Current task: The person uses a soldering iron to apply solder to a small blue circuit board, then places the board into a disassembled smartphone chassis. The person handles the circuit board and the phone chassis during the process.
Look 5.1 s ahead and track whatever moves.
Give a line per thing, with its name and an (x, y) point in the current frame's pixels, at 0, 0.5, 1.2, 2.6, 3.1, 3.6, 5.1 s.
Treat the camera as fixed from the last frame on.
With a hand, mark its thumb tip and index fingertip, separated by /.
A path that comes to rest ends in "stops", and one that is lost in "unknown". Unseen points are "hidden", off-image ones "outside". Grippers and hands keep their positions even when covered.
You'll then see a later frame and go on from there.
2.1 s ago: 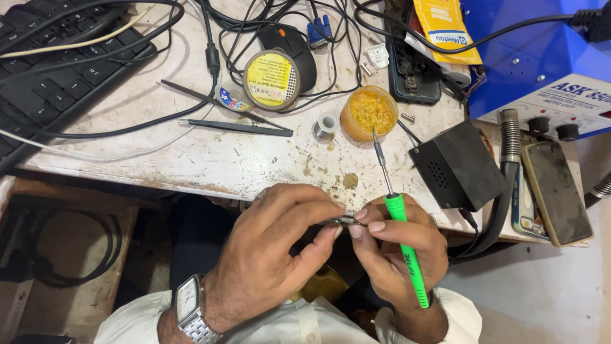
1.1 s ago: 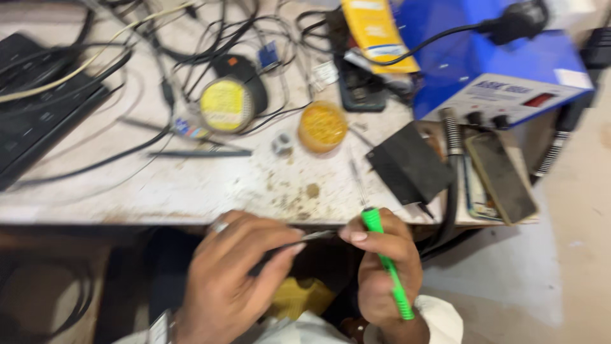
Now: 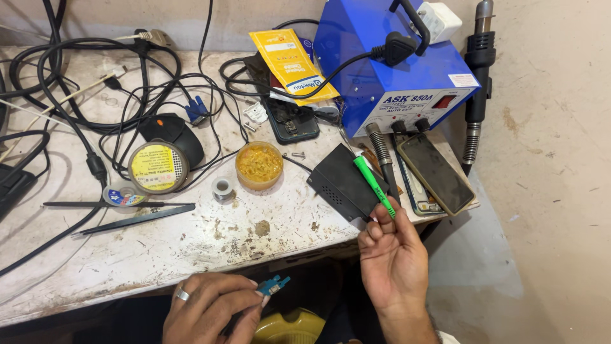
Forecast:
small blue circuit board: (272, 286) (270, 287) (293, 286) (292, 292) (292, 293) (290, 291) outside
left hand: (258, 305)/(253, 299) (259, 305)/(253, 301) (267, 307)/(277, 308) (277, 306)/(270, 290) stops
right hand: (406, 209)/(390, 198) (414, 212)/(390, 209) (324, 282)/(318, 262) (317, 291)/(321, 278) (318, 293)/(322, 283) (317, 291)/(320, 272) (255, 342)/(221, 337)

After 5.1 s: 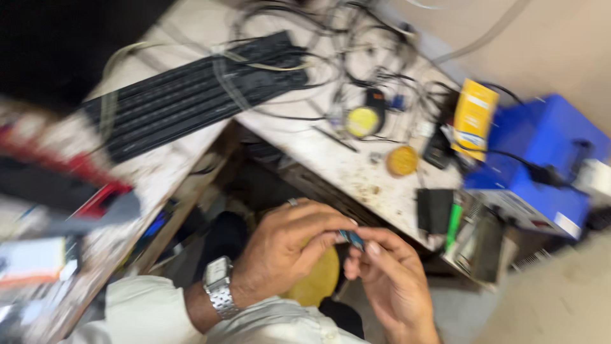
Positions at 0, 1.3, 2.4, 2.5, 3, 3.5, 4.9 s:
small blue circuit board: (351, 238) (55, 307) outside outside outside hidden hidden
left hand: (336, 238)/(348, 222) outside outside outside outside outside outside
right hand: (374, 249)/(361, 237) (62, 307)/(58, 300) outside outside outside outside unknown

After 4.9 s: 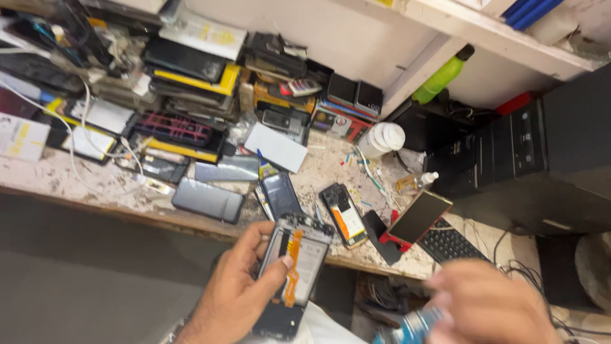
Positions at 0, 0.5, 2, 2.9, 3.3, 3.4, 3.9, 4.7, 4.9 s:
small blue circuit board: (412, 328) hidden (313, 237) (308, 230) (306, 228) (304, 229) (309, 233) (297, 242) (294, 244)
open smartphone chassis with orange flex cable: (291, 275) (297, 276) (298, 289) (296, 282) (295, 276) (294, 277) (296, 283) (289, 293) (286, 294)
left hand: (287, 260)/(289, 232) (291, 261)/(293, 231) (298, 271)/(298, 250) (294, 263)/(291, 242) (295, 261)/(294, 240) (294, 259)/(294, 240) (304, 261)/(295, 242) (297, 262)/(290, 240) (294, 261)/(288, 246)
right hand: (411, 304)/(432, 301) (466, 293)/(482, 324) (329, 248)/(333, 238) (328, 241)/(325, 228) (327, 235)/(323, 223) (323, 237)/(320, 223) (324, 246)/(323, 228) (316, 259)/(310, 238) (316, 263)/(307, 241)

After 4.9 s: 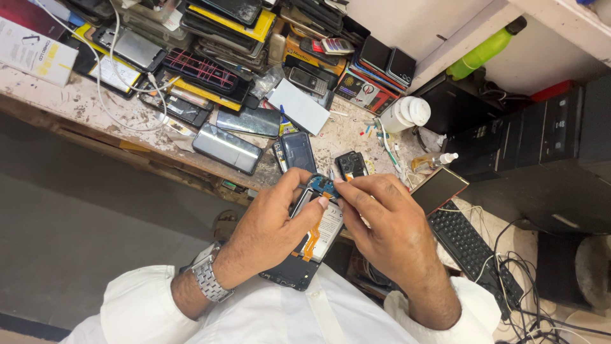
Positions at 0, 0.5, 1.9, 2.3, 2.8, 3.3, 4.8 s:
small blue circuit board: (324, 185) (320, 189) (333, 197) (334, 195) (331, 198) (333, 198) outside
open smartphone chassis with orange flex cable: (309, 232) (305, 236) (315, 238) (317, 235) (319, 236) (321, 237) outside
white charging cable: (129, 128) (129, 128) (129, 128) (129, 128) (129, 128) (129, 128) (89, 67)
left hand: (322, 201)/(316, 189) (322, 197)/(310, 194) (321, 193)/(323, 198) (330, 203)/(327, 197) (329, 207)/(324, 197) (330, 208)/(329, 199) outside
right hand: (343, 207)/(338, 183) (339, 210)/(336, 188) (349, 206)/(346, 193) (351, 207)/(352, 190) (350, 211)/(351, 195) (352, 209)/(349, 196) (101, 49)/(120, 47)

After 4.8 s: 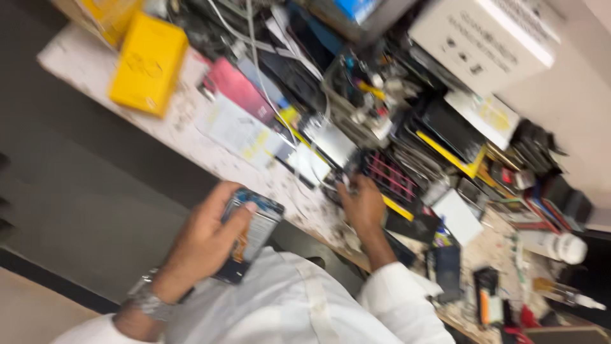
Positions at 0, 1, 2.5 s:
small blue circuit board: (258, 202) (267, 181) (267, 160)
open smartphone chassis with orange flex cable: (244, 236) (244, 186) (248, 161)
white charging cable: (305, 177) (265, 84) (275, 80)
left hand: (252, 208)/(251, 197) (255, 182)/(264, 164) (252, 169)/(263, 144)
right hand: (333, 175)/(347, 170) (307, 195)/(293, 167) (305, 186)/(305, 176)

